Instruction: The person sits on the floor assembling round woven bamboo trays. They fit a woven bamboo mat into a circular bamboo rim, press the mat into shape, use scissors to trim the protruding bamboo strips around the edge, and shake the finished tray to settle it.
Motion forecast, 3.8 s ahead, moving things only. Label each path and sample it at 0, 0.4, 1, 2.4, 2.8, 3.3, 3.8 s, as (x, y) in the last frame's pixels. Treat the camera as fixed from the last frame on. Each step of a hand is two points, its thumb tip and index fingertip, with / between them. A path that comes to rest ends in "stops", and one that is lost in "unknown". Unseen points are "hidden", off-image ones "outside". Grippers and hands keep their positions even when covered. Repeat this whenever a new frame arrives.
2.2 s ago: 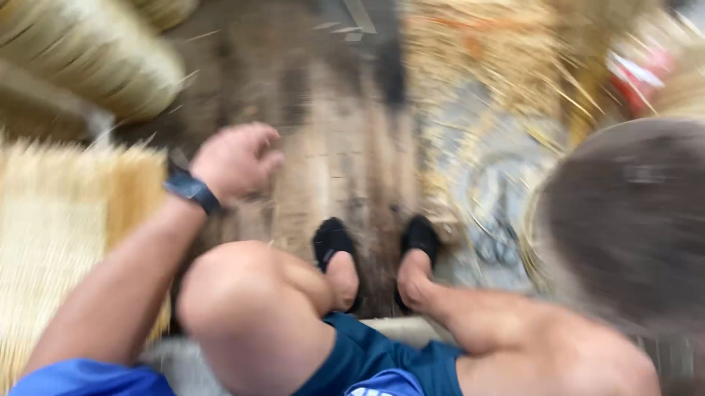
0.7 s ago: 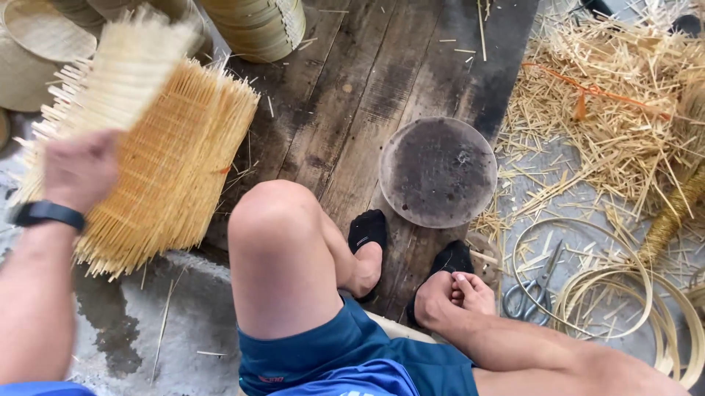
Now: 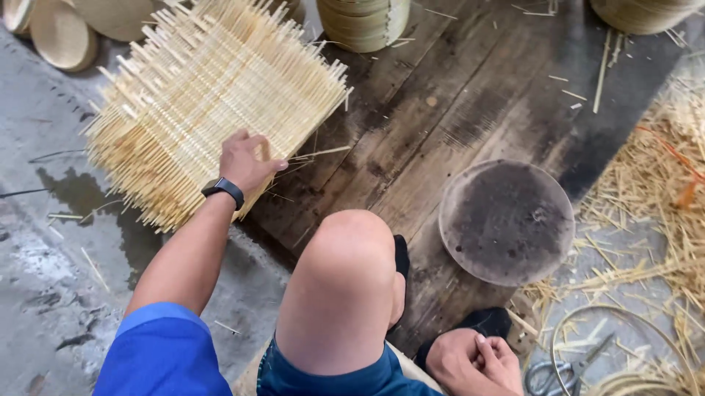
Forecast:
woven bamboo mat: (226, 93) (291, 27) (501, 236) (494, 220) (493, 224) (525, 232) (525, 232)
circular bamboo rim: (622, 363) (622, 363) (622, 363) (622, 363) (622, 363) outside (532, 394)
left hand: (281, 165)/(261, 140) (264, 77)/(278, 50) (457, 288)/(473, 273) (450, 281)/(486, 256) (450, 289)/(486, 262) outside/(692, 391) (559, 262)/(537, 292)
right hand: (481, 338)/(480, 346) (508, 326)/(505, 342) (539, 299)/(540, 295) (536, 292)/(561, 289) outside outside (540, 295)/(580, 294)

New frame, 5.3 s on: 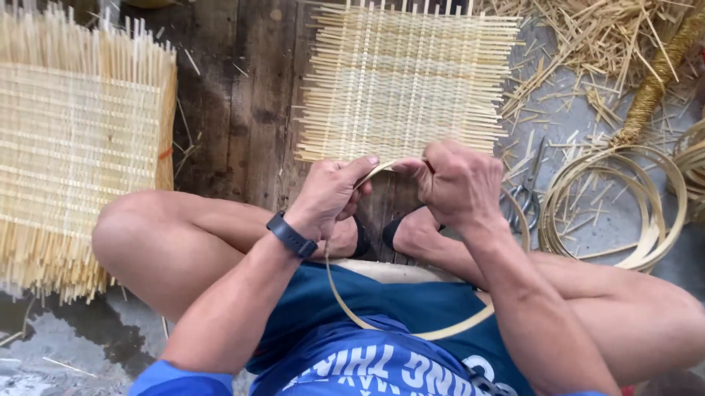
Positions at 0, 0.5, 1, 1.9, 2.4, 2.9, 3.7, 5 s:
circular bamboo rim: (424, 247) (418, 230) (414, 171) (434, 115) (409, 67) (417, 104) (436, 261) (454, 182)
left hand: (372, 158)/(367, 187) (359, 146)/(355, 177) (345, 79)/(355, 108) (334, 77)/(341, 111) (311, 84)/(326, 117) (300, 80)/(325, 84) (394, 128)/(378, 190) (418, 140)/(416, 178)
right hand: (390, 163)/(429, 169) (455, 136)/(469, 162) (553, 133)/(518, 145) (592, 125)/(554, 131) (507, 153)/(472, 155) (558, 127)/(541, 112) (399, 184)/(414, 182) (579, 102)/(558, 109)

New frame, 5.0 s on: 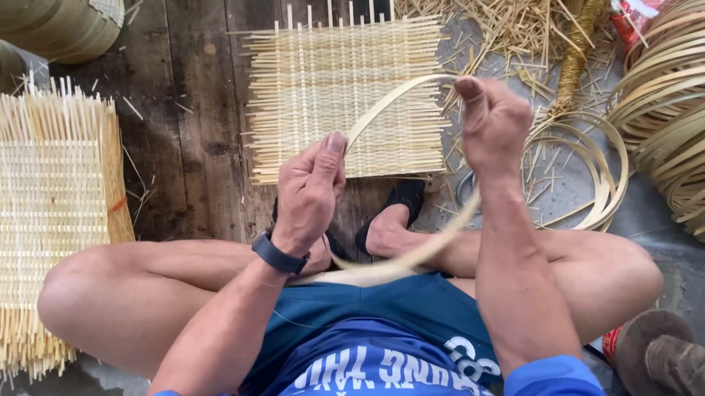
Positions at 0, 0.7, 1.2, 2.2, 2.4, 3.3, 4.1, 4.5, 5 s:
woven bamboo mat: (346, 99) (346, 99) (346, 99) (346, 99) (346, 99) (346, 99) (343, 79) (337, 90) (341, 101)
circular bamboo rim: (402, 176) (375, 107) (347, 88) (332, 100) (331, 102) (335, 96) (342, 90) (338, 94) (343, 104)
left hand: (331, 141)/(341, 177) (243, 101)/(269, 115) (242, 85)/(260, 93) (267, 111)/(262, 108) (268, 111)/(263, 109) (269, 110)/(263, 108) (326, 26)/(325, 31) (333, 25)/(326, 36) (335, 40)/(321, 60)
right hand: (468, 80)/(462, 90) (496, 103)/(468, 100) (456, 86)/(432, 93) (397, 103)/(400, 96) (397, 102)/(402, 96) (403, 99)/(406, 96) (318, 159)/(318, 123) (346, 33)/(348, 32) (370, 44)/(376, 58)

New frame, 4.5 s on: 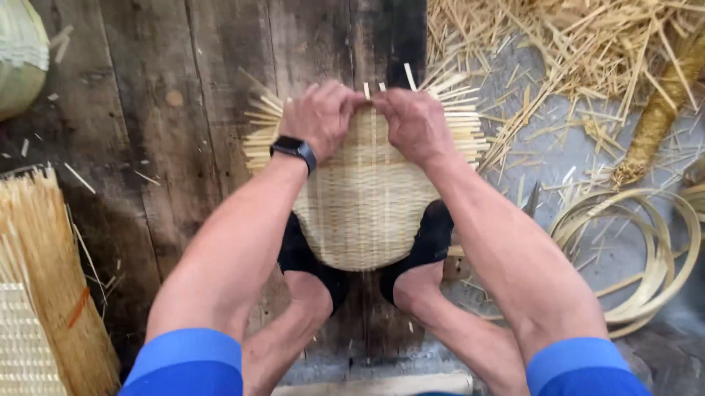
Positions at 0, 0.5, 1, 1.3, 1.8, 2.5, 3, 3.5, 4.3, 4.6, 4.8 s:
round wooden mold with two handles: hidden hidden hidden hidden hidden hidden hidden (365, 189) (370, 185) (367, 193) (386, 201)
woven bamboo mat: (361, 178) (361, 173) (359, 169) (355, 185) (356, 191) (362, 169) (355, 164) (360, 182) (364, 187) (359, 193) (373, 200)
circular bamboo rim: (361, 181) (364, 172) (365, 167) (359, 184) (358, 196) (366, 185) (363, 172) (365, 191) (370, 189) (367, 194) (386, 202)
metal scissors: (529, 209) (529, 209) (529, 209) (529, 209) (529, 209) (529, 209) (529, 209) (529, 209) (529, 209) (529, 209) (514, 237)
left hand: (361, 92)/(350, 98) (357, 80)/(337, 99) (364, 79)/(340, 97) (358, 91)/(339, 104) (314, 118)/(301, 133) (283, 144)/(275, 149) (275, 140)/(284, 160) (256, 152)/(287, 144) (359, 213)/(326, 176) (359, 208)/(341, 172) (383, 194)/(380, 149)
right hand: (378, 99)/(380, 95) (408, 109)/(412, 119) (410, 102)/(415, 125) (408, 109)/(408, 117) (418, 122)/(416, 134) (620, 229)/(626, 237) (432, 174)/(437, 173) (483, 174)/(455, 167) (373, 194)/(368, 147) (408, 189)/(417, 159) (507, 237)/(514, 231)

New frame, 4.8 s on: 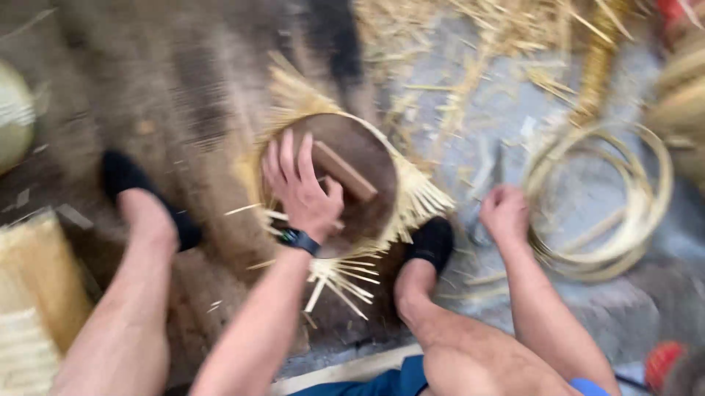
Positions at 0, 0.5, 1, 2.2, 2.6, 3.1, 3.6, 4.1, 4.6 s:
round wooden mold with two handles: (331, 184) (324, 186) (313, 187) (316, 178) (315, 175) (315, 185) (309, 184) stops
woven bamboo mat: (331, 187) (323, 189) (313, 190) (317, 182) (315, 178) (315, 187) (309, 186) (306, 181) (304, 181)
circular bamboo rim: (331, 185) (324, 187) (313, 187) (316, 178) (315, 175) (315, 185) (309, 184) stops
metal scissors: (492, 192) (482, 186) (411, 155) (405, 143) (412, 138) (404, 139) (388, 138) (379, 128) (378, 128)
left hand: (328, 178)/(307, 135) (361, 161)/(332, 129) (352, 162)/(322, 127) (361, 198)/(315, 147) (348, 211)/(323, 150) (333, 220)/(334, 160) (318, 217)/(335, 165) (309, 217)/(336, 178) (326, 160)/(260, 171)
right hand: (482, 194)/(489, 187) (468, 214)/(470, 209) (383, 181)/(386, 182) (418, 156)/(431, 144) (428, 151)/(434, 139) (416, 153)/(428, 138) (405, 145)/(415, 130) (392, 139)/(409, 121) (402, 143)/(409, 124)

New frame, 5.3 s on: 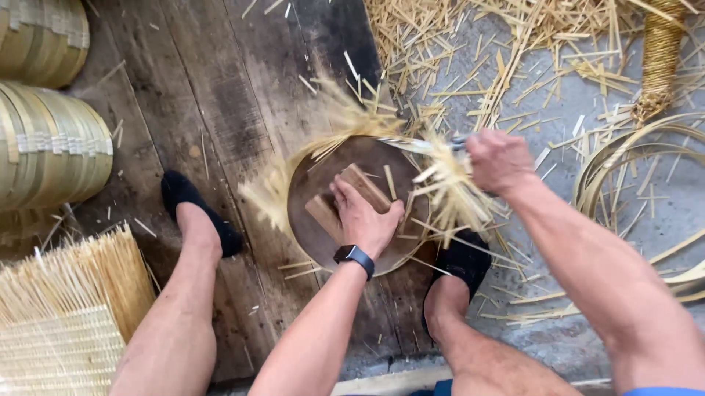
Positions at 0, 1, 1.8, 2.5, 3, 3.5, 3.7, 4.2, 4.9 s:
metal scissors: (443, 152) (445, 153) (444, 149) (437, 150) (439, 143) (439, 144) (410, 144) (547, 199) (534, 142)
left hand: (399, 200)/(334, 176) (381, 231)/(361, 169) (360, 242)/(376, 190) (356, 233)/(386, 205) (350, 241)/(382, 224) (385, 202)/(320, 184) (394, 201)/(331, 181) (415, 242)/(442, 196) (390, 130)/(383, 120)
right hand: (469, 147)/(475, 149) (464, 159)/(478, 151) (466, 158)/(472, 149) (451, 158)/(470, 143) (471, 146)/(478, 142) (466, 151)/(477, 145) (451, 146)/(453, 142) (543, 217)/(559, 214) (526, 172)/(548, 163)

